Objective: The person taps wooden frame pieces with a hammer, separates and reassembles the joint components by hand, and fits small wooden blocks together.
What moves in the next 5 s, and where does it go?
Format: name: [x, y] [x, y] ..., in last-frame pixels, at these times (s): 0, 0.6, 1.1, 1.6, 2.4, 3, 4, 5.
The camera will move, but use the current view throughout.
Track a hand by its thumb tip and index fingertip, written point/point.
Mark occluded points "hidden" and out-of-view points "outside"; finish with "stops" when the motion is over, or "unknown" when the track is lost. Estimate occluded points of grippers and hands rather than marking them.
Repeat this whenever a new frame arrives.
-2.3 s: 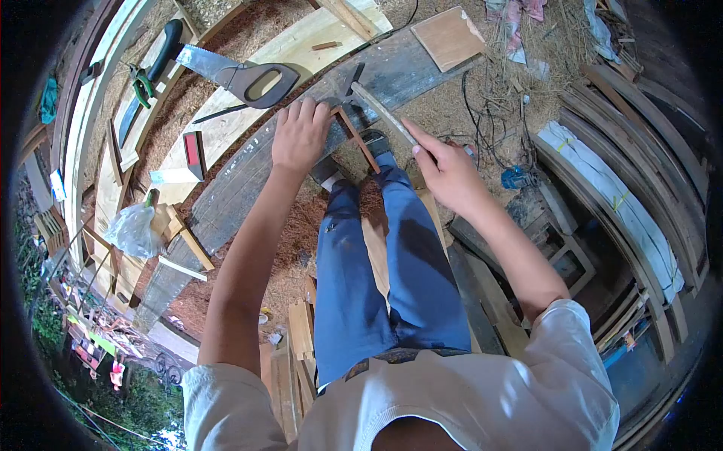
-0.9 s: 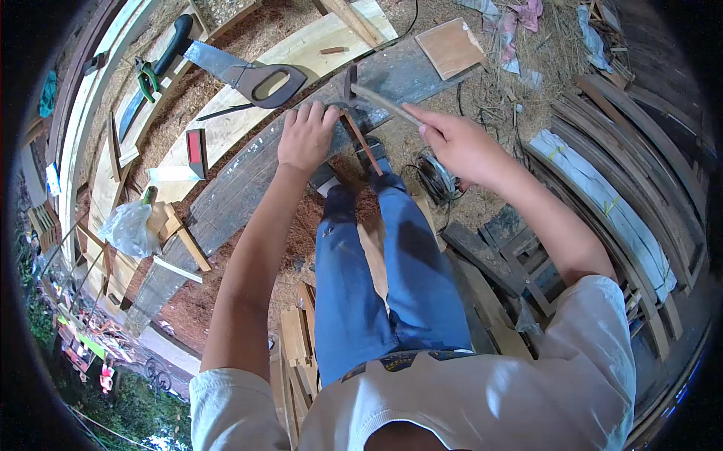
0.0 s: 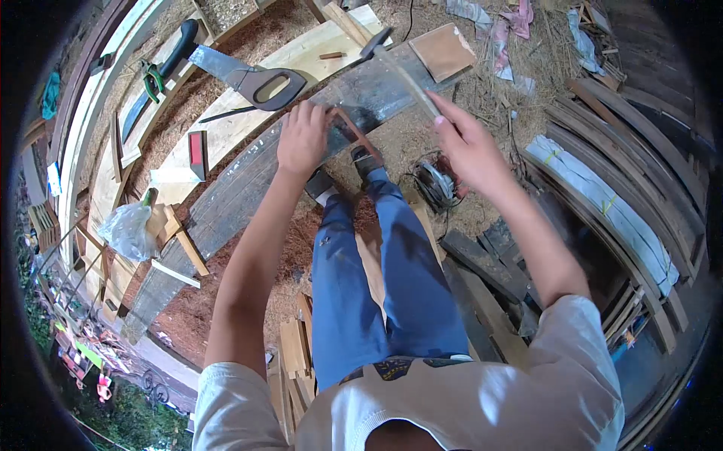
wooden-handled hammer: [411, 85] [423, 121] [395, 148] [401, 148] [400, 161] [433, 181] [448, 137] [432, 127]
L-shaped wooden frame piece: [354, 127] [364, 103] [365, 105] [371, 105] [375, 107] [373, 105] [408, 118] [400, 117]
left hand: [326, 118]/[322, 106] [349, 96]/[341, 101] [345, 96]/[337, 98] [348, 98]/[340, 101] [349, 97]/[340, 100] [348, 98]/[341, 101] [392, 104]/[388, 93] [381, 98]/[386, 87]
right hand: [438, 118]/[430, 95] [433, 175]/[422, 182] [408, 190]/[413, 226] [411, 196]/[418, 225] [412, 200]/[419, 226] [413, 214]/[416, 227] [453, 177]/[442, 194] [450, 160]/[445, 171]

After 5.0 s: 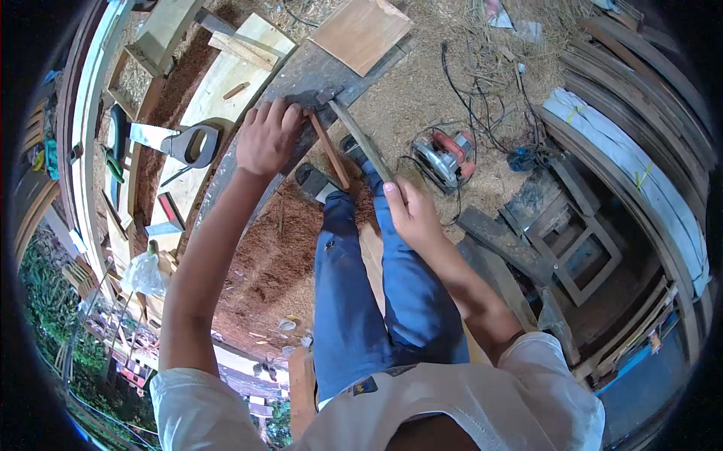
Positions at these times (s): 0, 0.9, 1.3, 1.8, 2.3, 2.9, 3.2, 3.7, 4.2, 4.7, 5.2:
wooden-handled hammer: [361, 142] [366, 132] [373, 135] [440, 133] [449, 309] [441, 316] [482, 286] [602, 226] [457, 149] [328, 165] [307, 211]
L-shaped wooden frame piece: [323, 138] [321, 136] [322, 136] [323, 136] [320, 143] [394, 153] [512, 132] [488, 75] [420, 37] [356, 50] [364, 64]
left hand: [294, 124]/[295, 109] [291, 124]/[294, 113] [294, 125]/[294, 112] [294, 124]/[297, 107] [291, 124]/[281, 117] [346, 150]/[386, 169] [487, 111]/[491, 129] [461, 63]/[466, 49] [391, 55]/[402, 61] [333, 88]/[339, 87] [346, 115]/[349, 112]
right hand: [388, 183]/[391, 192] [385, 182]/[395, 197] [391, 181]/[392, 190] [438, 184]/[426, 206] [420, 337]/[393, 343] [416, 334]/[397, 338] [458, 308]/[440, 311] [567, 253]/[544, 252] [400, 222]/[370, 227] [290, 225]/[267, 234] [273, 260]/[259, 261]

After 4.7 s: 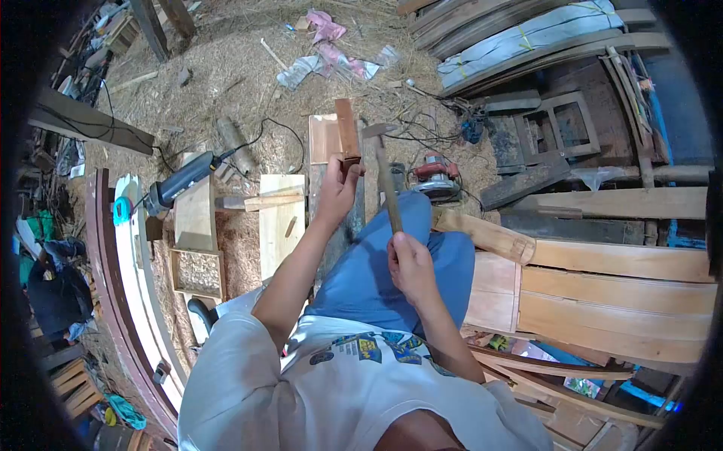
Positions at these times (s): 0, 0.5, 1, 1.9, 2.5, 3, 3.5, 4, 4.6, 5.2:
wooden-handled hammer: [389, 188] [399, 221] [405, 229] [395, 238] [404, 236] [405, 249] [402, 245] [403, 237] [402, 243] [406, 231]
L-shaped wooden frame piece: [349, 140] [353, 148] [343, 158] [346, 165] [357, 172] [355, 166] stops
left hand: [356, 163]/[356, 164] [369, 179]/[368, 178] [368, 185]/[362, 185] [371, 183]/[365, 191] [377, 192]/[371, 195] [378, 187]/[368, 192] [375, 184]/[367, 193] stops
right hand: [397, 233]/[389, 258] [405, 265]/[397, 285] [406, 273]/[397, 292] [406, 281]/[396, 301] [407, 277]/[396, 294] [412, 282]/[418, 288] [420, 269]/[437, 274] [420, 261]/[437, 266] [421, 264]/[437, 268] [423, 255]/[439, 261]

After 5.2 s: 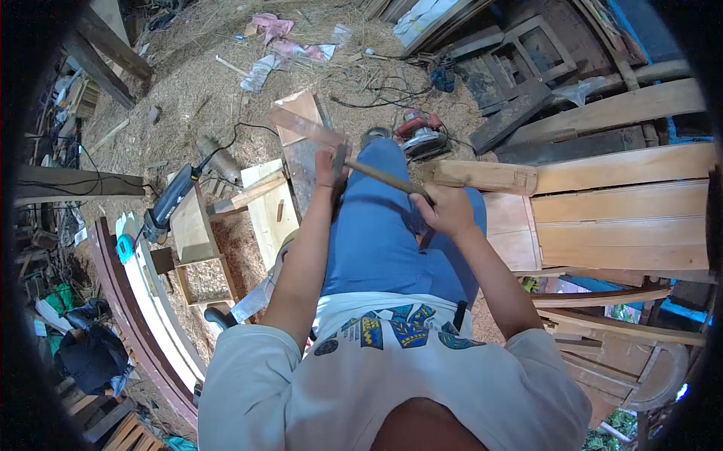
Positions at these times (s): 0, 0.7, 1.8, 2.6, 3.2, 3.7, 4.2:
wooden-handled hammer: [386, 179] [382, 185] [390, 185] [398, 187] [400, 185] [390, 192] [405, 175]
right hand: [411, 198]/[430, 201] [407, 220]/[409, 250] [409, 224]/[409, 247] [413, 229]/[409, 251] [420, 213]/[418, 252] [411, 218]/[413, 253] [422, 219]/[417, 251]

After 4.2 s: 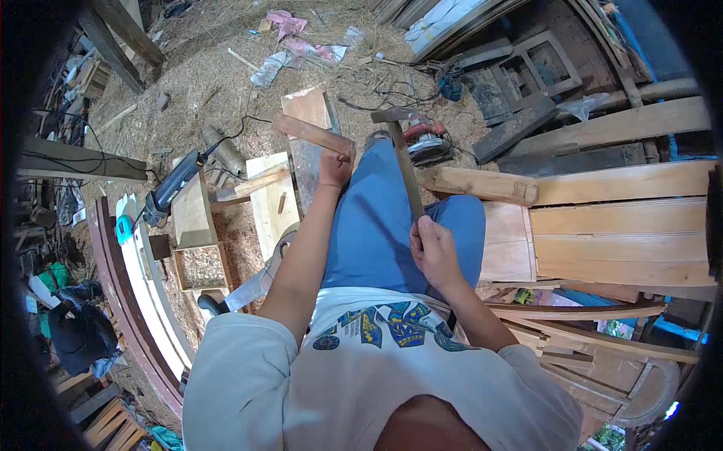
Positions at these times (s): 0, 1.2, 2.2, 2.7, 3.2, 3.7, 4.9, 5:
wooden-handled hammer: [408, 173] [411, 182] [409, 171] [404, 162] [409, 164] [412, 165] [421, 162] [421, 161]
L-shaped wooden frame piece: [328, 139] [346, 114] [322, 111] [323, 107] [326, 110] stops
left hand: [352, 148]/[350, 154] [356, 142]/[352, 142] [312, 121]/[313, 115] [314, 127]/[319, 120] [317, 129]/[317, 123] stops
right hand: [422, 216]/[416, 248] [428, 211]/[411, 232] [425, 201]/[412, 221] [421, 192]/[410, 210] [424, 195]/[413, 213] [424, 195]/[413, 212] [431, 191]/[418, 208] [431, 191]/[418, 209]

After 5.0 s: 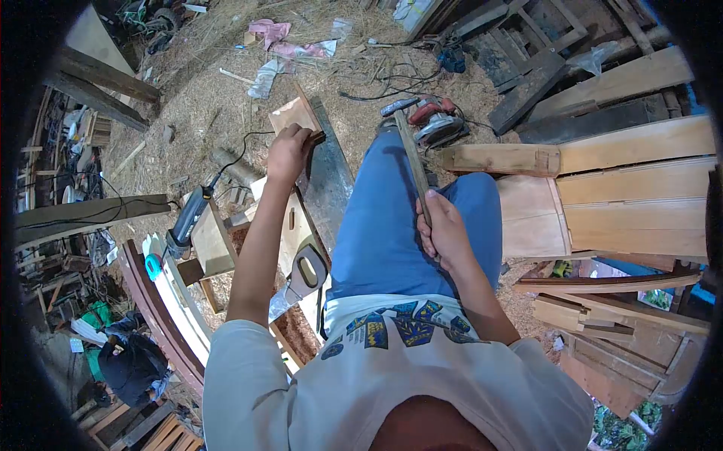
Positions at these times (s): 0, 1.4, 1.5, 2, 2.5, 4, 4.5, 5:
wooden-handled hammer: [415, 160] [360, 117] [367, 116] [384, 141] [390, 158] [381, 193] [396, 189] [410, 188]
L-shaped wooden frame piece: [314, 122] [312, 121] [312, 121] [314, 123] [315, 123] [354, 164] [379, 166] [404, 173]
left hand: [312, 143]/[308, 133] [312, 142]/[305, 131] [311, 141]/[305, 131] [314, 142]/[306, 138] [315, 141]/[307, 130] [338, 169]/[336, 168] [369, 165]/[364, 167] [387, 166]/[377, 167]
right hand: [431, 190]/[420, 212] [375, 136]/[368, 156] [381, 137]/[374, 157] [400, 171]/[391, 191] [405, 184]/[396, 204] [403, 235]/[406, 245] [416, 231]/[422, 238] [430, 221]/[436, 226]

